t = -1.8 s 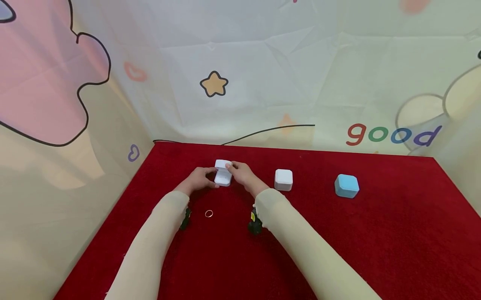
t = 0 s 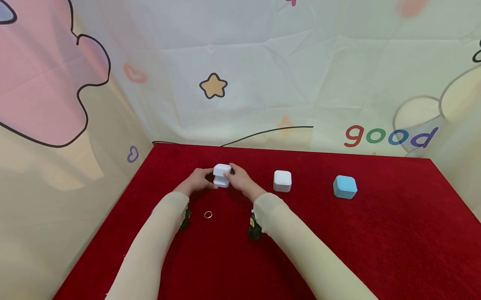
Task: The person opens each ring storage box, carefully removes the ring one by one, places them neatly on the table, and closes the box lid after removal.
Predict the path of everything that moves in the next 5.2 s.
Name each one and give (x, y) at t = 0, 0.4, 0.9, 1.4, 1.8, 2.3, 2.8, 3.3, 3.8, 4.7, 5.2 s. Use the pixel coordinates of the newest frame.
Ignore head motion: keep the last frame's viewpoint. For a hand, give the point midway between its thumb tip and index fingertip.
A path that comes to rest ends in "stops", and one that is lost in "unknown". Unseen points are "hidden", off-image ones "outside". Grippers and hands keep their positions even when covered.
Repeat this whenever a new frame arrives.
left hand: (222, 176) (222, 176) (221, 176) (222, 175) (221, 176) (221, 176) (221, 175) (222, 176) (222, 176) (216, 175) (208, 178)
right hand: (230, 167) (230, 168) (229, 170) (229, 171) (229, 172) (229, 172) (229, 173) (229, 173) (230, 173) (234, 175) (244, 183)

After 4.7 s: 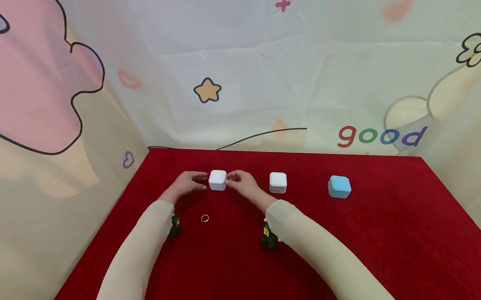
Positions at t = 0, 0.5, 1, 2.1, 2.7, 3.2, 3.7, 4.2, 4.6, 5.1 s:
left hand: (212, 179) (204, 182) (206, 184) (257, 183) (265, 176) (269, 175) (271, 174) (270, 176) (272, 179) (273, 181)
right hand: (230, 178) (240, 185) (259, 188) (291, 181) (294, 173) (293, 172) (291, 172) (289, 173) (286, 174) (282, 176)

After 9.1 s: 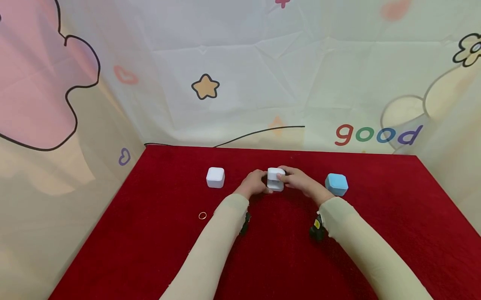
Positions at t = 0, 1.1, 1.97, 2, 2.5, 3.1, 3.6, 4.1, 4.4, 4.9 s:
right hand: (276, 171) (278, 167) (278, 165) (278, 165) (278, 165) (286, 163) (288, 166) (290, 166) (285, 170) (280, 176)

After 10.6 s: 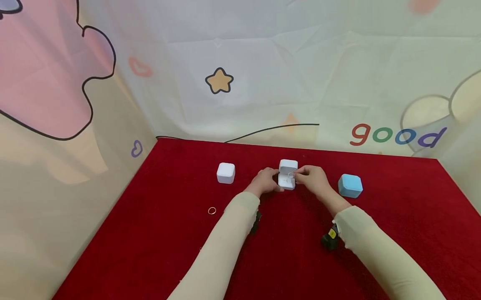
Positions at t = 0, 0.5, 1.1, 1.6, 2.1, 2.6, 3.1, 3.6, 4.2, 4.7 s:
silver ring: (291, 176) (291, 177) (291, 180) (291, 184) (290, 188) (291, 194) (290, 197) (289, 201) (287, 205) (286, 210)
right hand: (293, 173) (293, 175) (293, 177) (293, 181) (293, 186) (293, 190) (292, 194) (290, 197) (289, 202) (288, 206)

